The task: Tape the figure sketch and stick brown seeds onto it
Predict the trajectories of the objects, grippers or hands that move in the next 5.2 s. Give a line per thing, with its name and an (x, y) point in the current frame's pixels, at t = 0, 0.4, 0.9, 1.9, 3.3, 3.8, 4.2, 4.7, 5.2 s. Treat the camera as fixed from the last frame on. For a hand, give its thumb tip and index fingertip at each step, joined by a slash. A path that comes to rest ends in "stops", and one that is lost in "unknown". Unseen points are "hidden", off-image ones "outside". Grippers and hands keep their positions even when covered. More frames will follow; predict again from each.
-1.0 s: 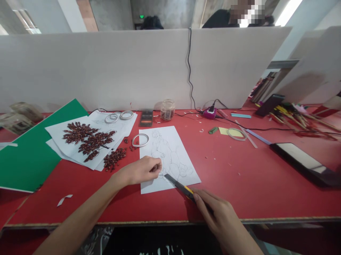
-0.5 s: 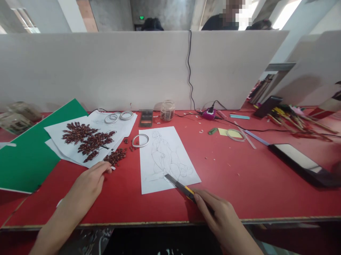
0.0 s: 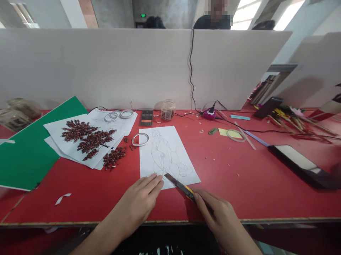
yellow and black utility knife: (183, 188) (182, 187) (184, 183) (161, 194) (163, 190) (165, 189) (170, 165) (170, 167) (165, 190)
white paper with figure sketch: (167, 157) (166, 158) (162, 158) stops
left hand: (152, 193)/(166, 182) (146, 195)/(162, 186) (140, 202)/(149, 193) (139, 201)/(145, 196) (139, 200)/(145, 195) (139, 200)/(146, 197) (138, 180)/(141, 185) (140, 181)/(137, 181) (141, 185)/(133, 178)
right hand: (197, 194)/(186, 193) (196, 192)/(186, 195) (197, 195)/(185, 181) (176, 202)/(162, 192) (172, 192)/(165, 195) (175, 189)/(174, 202) (178, 170)/(174, 168) (178, 172)/(172, 171) (178, 198)/(166, 190)

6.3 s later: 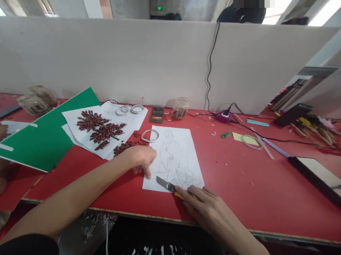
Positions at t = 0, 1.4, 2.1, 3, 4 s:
yellow and black utility knife: (174, 189) (180, 181) (182, 179) stops
left hand: (149, 180)/(143, 172) (147, 177)/(144, 172) (159, 172)/(156, 177) (157, 173)/(155, 177) (156, 172)/(155, 174)
right hand: (187, 199)/(175, 187) (191, 181)/(187, 194) (193, 180)/(185, 186) stops

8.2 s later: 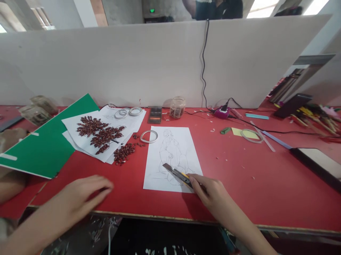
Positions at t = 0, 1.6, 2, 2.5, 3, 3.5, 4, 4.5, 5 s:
yellow and black utility knife: (181, 176) (180, 175) (192, 170) (177, 190) (176, 190) (177, 190) (183, 185) (178, 190) (178, 189)
white paper with figure sketch: (172, 157) (172, 157) (175, 152) stops
right hand: (192, 178)/(188, 187) (192, 177)/(188, 188) (204, 181)/(192, 167) (194, 200)/(178, 188) (194, 202)/(178, 189) (194, 202)/(179, 188) (196, 197)/(183, 183) (195, 202)/(180, 189) (193, 200)/(179, 187)

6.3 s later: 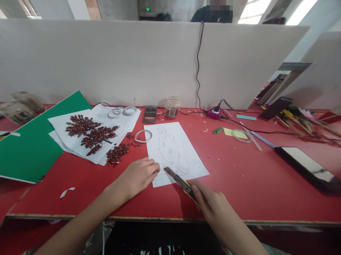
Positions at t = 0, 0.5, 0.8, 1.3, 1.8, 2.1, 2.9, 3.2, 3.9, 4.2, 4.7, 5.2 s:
yellow and black utility knife: (182, 184) (180, 180) (179, 180) (179, 180) (181, 181) (188, 184) (176, 132) (176, 133) (180, 129) (183, 131) stops
thin white tape roll: (143, 136) (143, 136) (143, 136) (143, 136) (143, 136) (143, 136) (143, 136) (143, 136) (150, 135) (167, 138) (164, 140) (161, 136)
left hand: (157, 171)/(157, 175) (158, 167)/(155, 174) (157, 164)/(154, 170) (153, 160)/(151, 165) unknown
right hand: (195, 188)/(185, 191) (198, 199)/(181, 173) (198, 200)/(181, 176) (197, 200)/(180, 175) (195, 191)/(183, 179) (200, 187)/(189, 180) (177, 136)/(173, 129) (176, 137)/(173, 130) (185, 134)/(182, 125) (170, 141)/(165, 131) (171, 143)/(164, 139) (177, 138)/(170, 131)

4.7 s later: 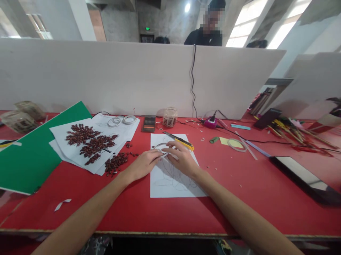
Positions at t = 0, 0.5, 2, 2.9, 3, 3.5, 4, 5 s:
left hand: (161, 156)/(167, 156) (126, 145)/(132, 145) (163, 171)/(168, 174) (166, 174)/(169, 176) (166, 174)/(169, 177) (167, 174)/(169, 179) (168, 175)/(169, 180) (134, 149)/(139, 149)
right hand: (168, 153)/(161, 148) (174, 147)/(167, 141) (175, 147)/(171, 143) stops

